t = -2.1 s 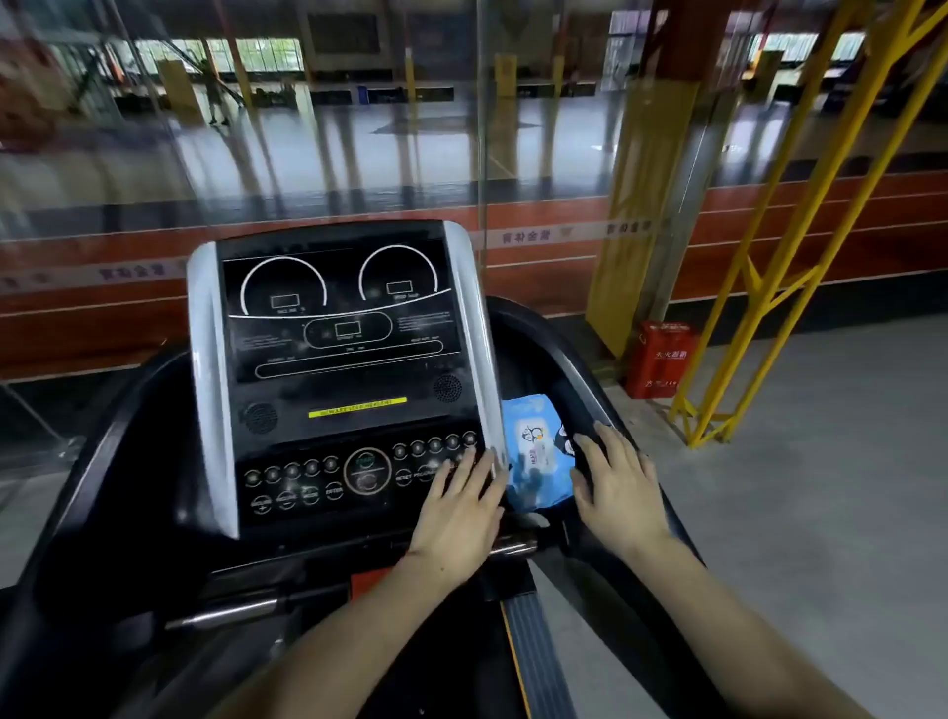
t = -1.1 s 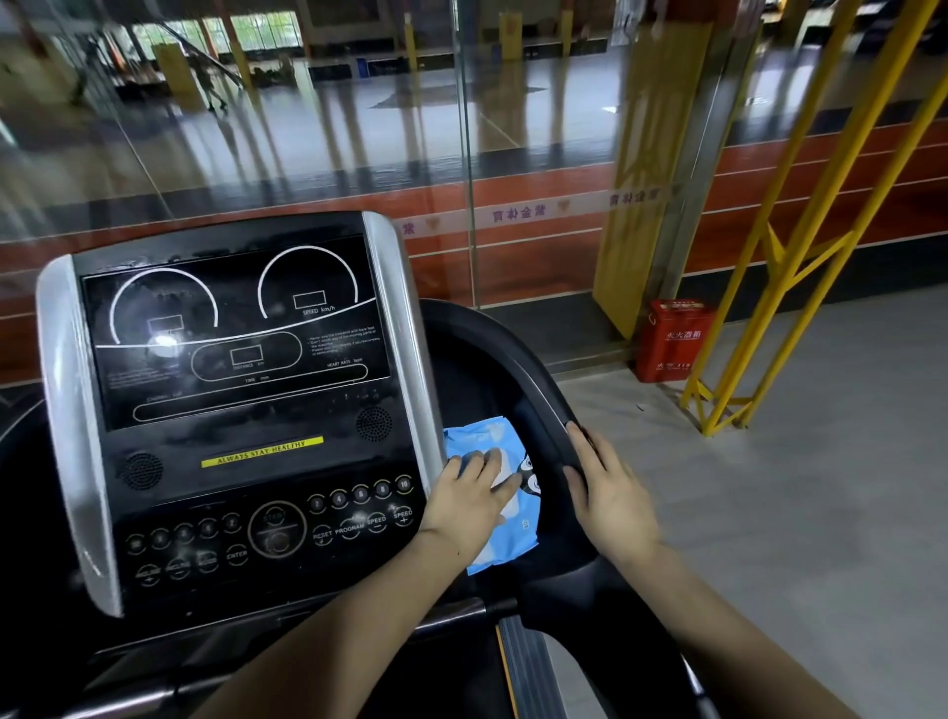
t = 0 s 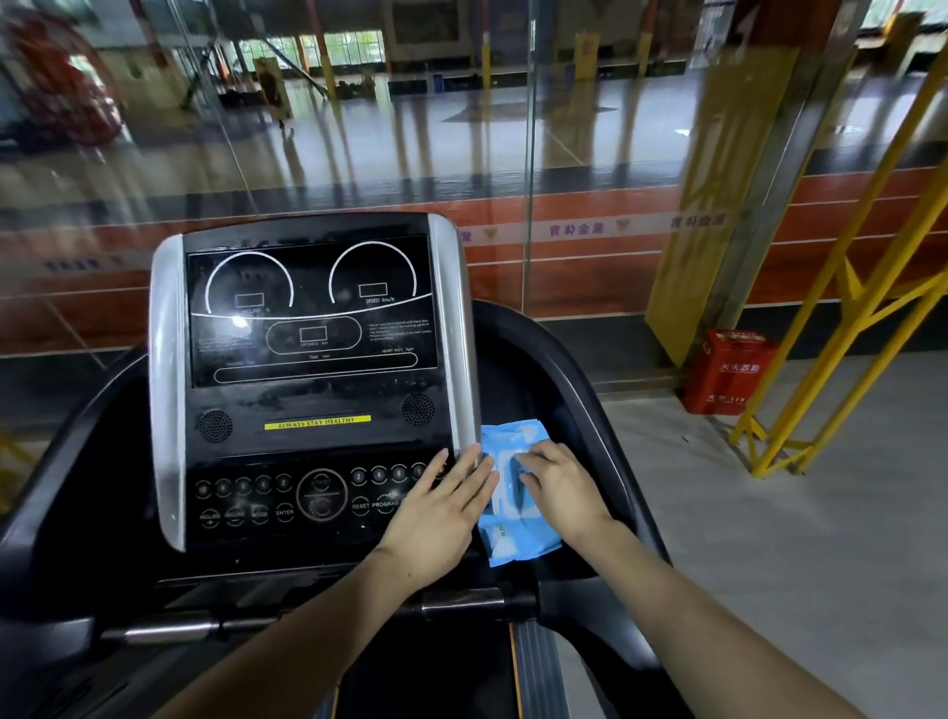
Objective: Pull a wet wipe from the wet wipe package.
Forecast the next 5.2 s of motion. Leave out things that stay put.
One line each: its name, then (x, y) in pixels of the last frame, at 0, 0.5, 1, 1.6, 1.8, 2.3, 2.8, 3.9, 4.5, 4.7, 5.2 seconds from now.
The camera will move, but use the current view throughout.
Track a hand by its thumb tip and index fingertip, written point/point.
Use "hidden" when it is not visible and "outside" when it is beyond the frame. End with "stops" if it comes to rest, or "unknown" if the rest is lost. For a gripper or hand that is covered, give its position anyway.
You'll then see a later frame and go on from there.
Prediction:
white wet wipe: hidden hidden hidden hidden hidden hidden hidden hidden (528, 445) (540, 438) (546, 487)
right hand: (527, 472)/(520, 457) (535, 503)/(531, 504) (525, 482)/(524, 475) (530, 476)/(527, 485) (528, 476)/(523, 477) (528, 483)/(524, 483) (525, 488)/(522, 480) (539, 471)/(536, 475) (531, 457)/(544, 461) (553, 434)/(557, 414) (525, 494)/(545, 475)

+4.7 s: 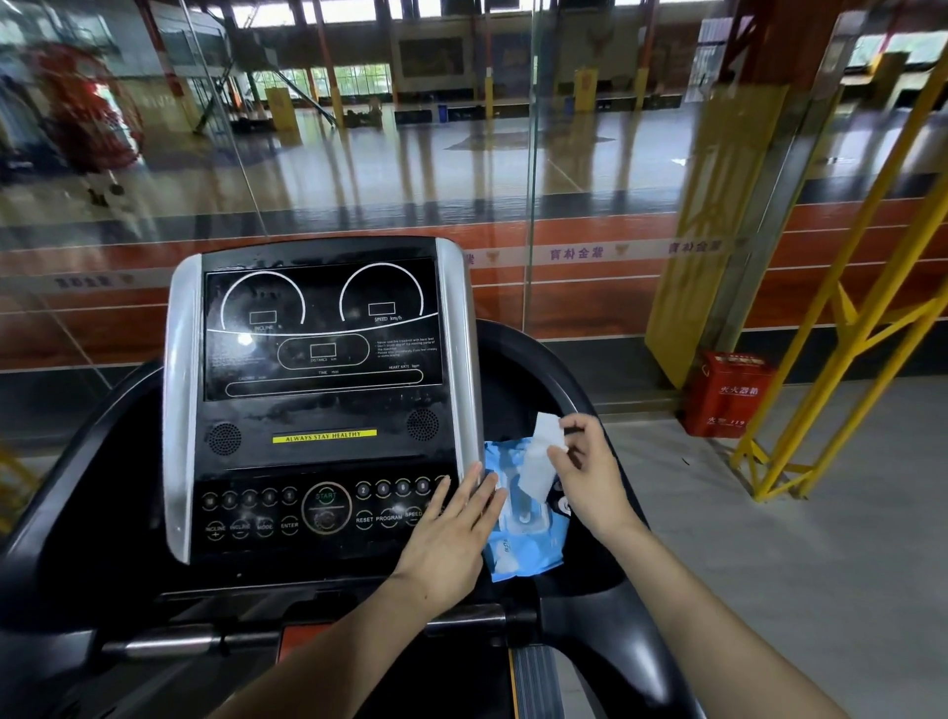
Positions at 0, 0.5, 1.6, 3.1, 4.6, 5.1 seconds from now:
blue wet wipe package: (524, 511) (520, 508) (520, 507) (520, 506) (501, 447) (501, 447)
white wet wipe: (542, 454) (548, 503) (537, 478) (535, 509) (513, 446) (384, 396)
left hand: (471, 539)/(497, 482) (471, 546)/(494, 486) (478, 539)/(499, 482) (475, 547)/(496, 488) (488, 438)/(481, 418) (357, 389)/(349, 370)
right hand: (555, 450)/(558, 430) (528, 509)/(546, 490) (535, 484)/(544, 457) (538, 507)/(536, 495) (509, 398)/(509, 409) (373, 355)/(372, 348)

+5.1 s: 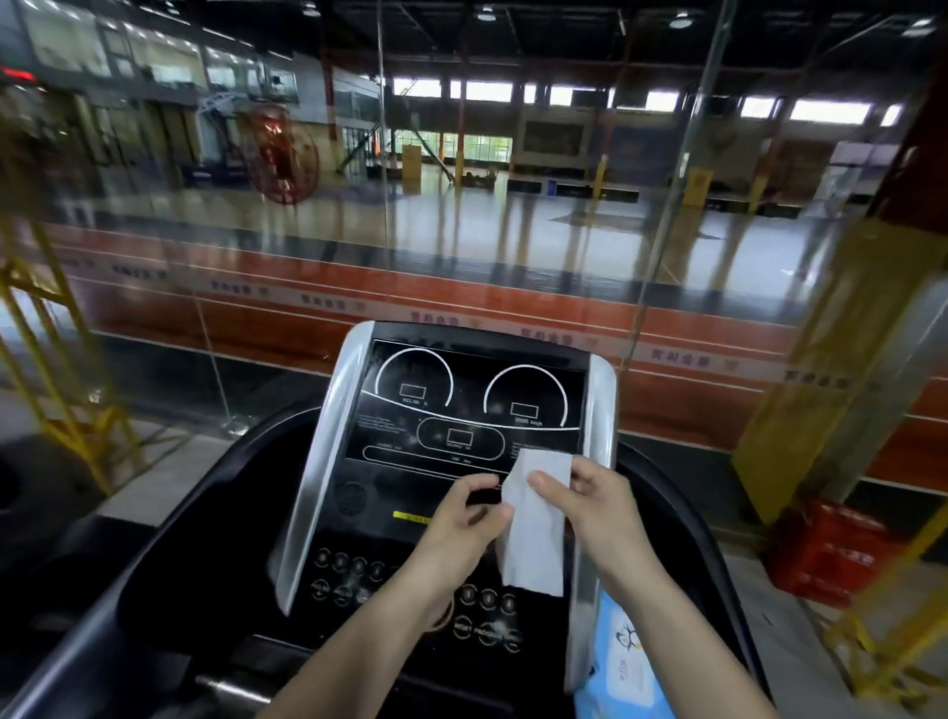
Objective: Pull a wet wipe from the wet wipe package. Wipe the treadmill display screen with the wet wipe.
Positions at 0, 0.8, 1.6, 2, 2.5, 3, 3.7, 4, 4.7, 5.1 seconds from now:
white wet wipe: (535, 520) (393, 401) (379, 398) (385, 389) (401, 345) (396, 365) (382, 366) (443, 370) (388, 367) (447, 374)
left hand: (507, 504)/(500, 479) (376, 390)/(370, 372) (368, 368)/(372, 356) (370, 358)/(369, 366) (350, 374)/(354, 342) (346, 383)/(352, 348) (342, 382)/(347, 346) (347, 383)/(350, 344) stops
right hand: (535, 478)/(533, 468) (413, 371)/(418, 365) (394, 394)/(398, 377) (394, 378)/(393, 369) (412, 377)/(406, 347) (391, 384)/(403, 360) (374, 383)/(386, 357) (430, 385)/(449, 365) (379, 385)/(390, 354) (435, 387)/(451, 364)

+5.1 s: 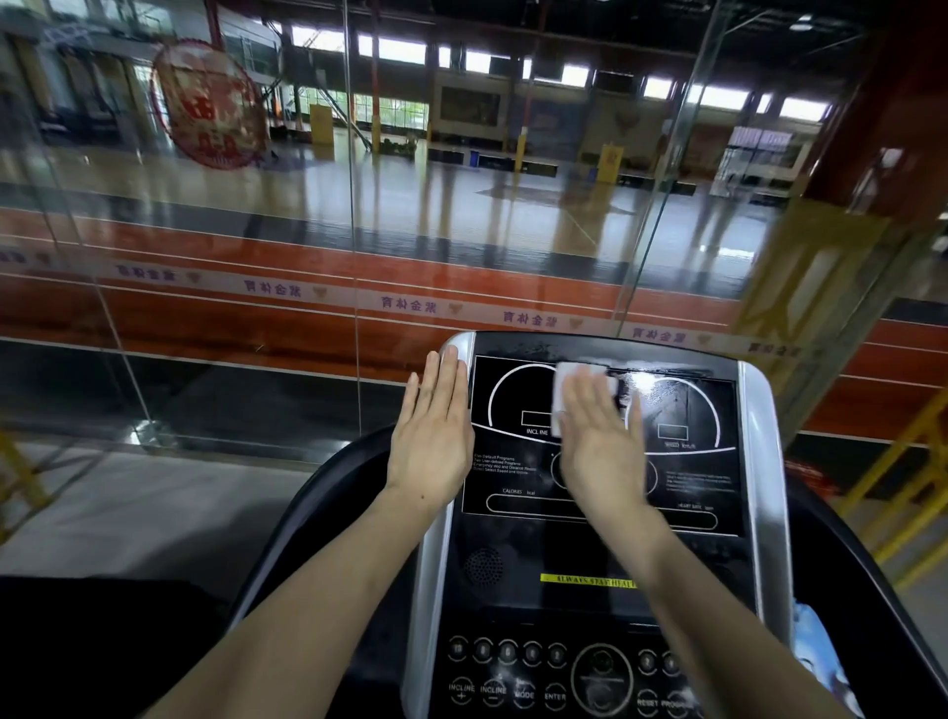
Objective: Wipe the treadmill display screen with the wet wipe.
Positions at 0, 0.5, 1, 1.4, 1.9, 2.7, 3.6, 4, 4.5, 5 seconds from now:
white wet wipe: (578, 394) (612, 396) (672, 408) (704, 410) (706, 405) (712, 406) (713, 424) (705, 427) (707, 479) (707, 491)
left hand: (460, 411)/(452, 360) (469, 409)/(458, 360) (545, 414)/(538, 366) (563, 409)/(559, 365) (571, 401)/(571, 360) (609, 407)/(618, 356) (632, 397)/(618, 357) (624, 404)/(617, 359) (615, 413)/(617, 364) (618, 415)/(618, 367)
right hand: (570, 413)/(574, 381) (600, 423)/(608, 380) (664, 423)/(672, 387) (706, 430)/(712, 398) (705, 424)/(713, 390) (706, 426)/(724, 392) (711, 441)/(720, 408) (708, 444)/(714, 405) (707, 505)/(714, 462) (708, 521)/(714, 477)

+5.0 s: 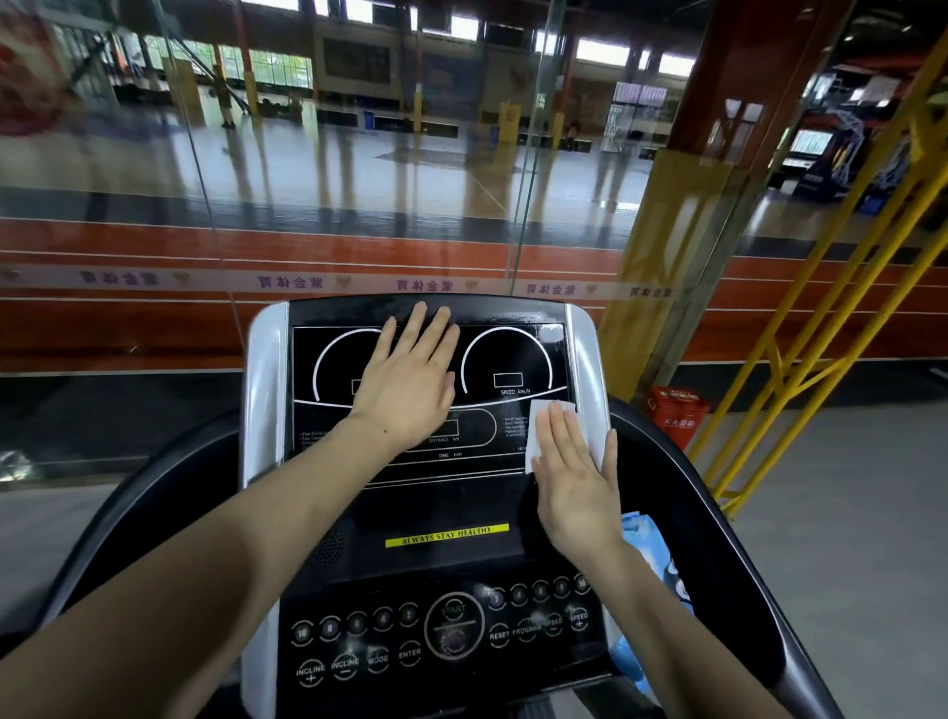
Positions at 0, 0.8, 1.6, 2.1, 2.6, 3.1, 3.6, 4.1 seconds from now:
white wet wipe: (545, 431) (541, 422) (528, 424) (506, 428) (459, 421) (359, 433) (322, 437) (322, 422)
left hand: (449, 372)/(448, 323) (423, 428)/(424, 378) (375, 450)/(377, 393) (326, 468)/(324, 408) (294, 469)/(299, 410) (263, 477)/(260, 414) (259, 476)/(257, 415) (248, 479)/(256, 415)
right hand: (546, 459)/(551, 418) (534, 442)/(544, 404) (523, 453)/(527, 408) (506, 450)/(515, 407) (452, 449)/(458, 400) (362, 463)/(356, 410) (333, 461)/(314, 415) (356, 444)/(307, 407)

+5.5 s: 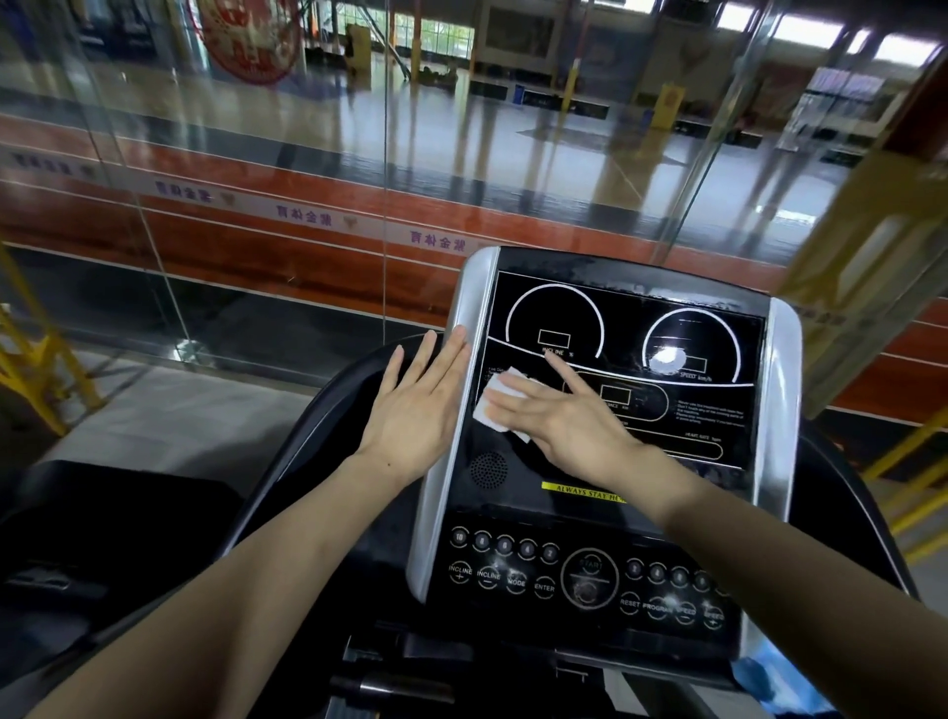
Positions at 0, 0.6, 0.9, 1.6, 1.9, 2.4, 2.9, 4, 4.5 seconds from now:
white wet wipe: (504, 402) (541, 418) (508, 413) (644, 448) (707, 462) (717, 386) (714, 446) (649, 454) (720, 462)
left hand: (451, 392)/(460, 340) (444, 399)/(459, 339) (450, 394)/(460, 338) (556, 427)/(575, 374) (609, 436)/(630, 383) (629, 427)/(647, 375) (618, 446)/(631, 397) (601, 473)/(610, 446) (598, 471)/(608, 448)
right hand: (526, 425)/(492, 403) (565, 437)/(529, 417) (526, 437)/(495, 411) (672, 471)/(638, 440) (734, 485)/(707, 454) (737, 409)/(726, 371) (728, 457)/(716, 437) (639, 476)/(637, 455) (717, 473)/(710, 461)

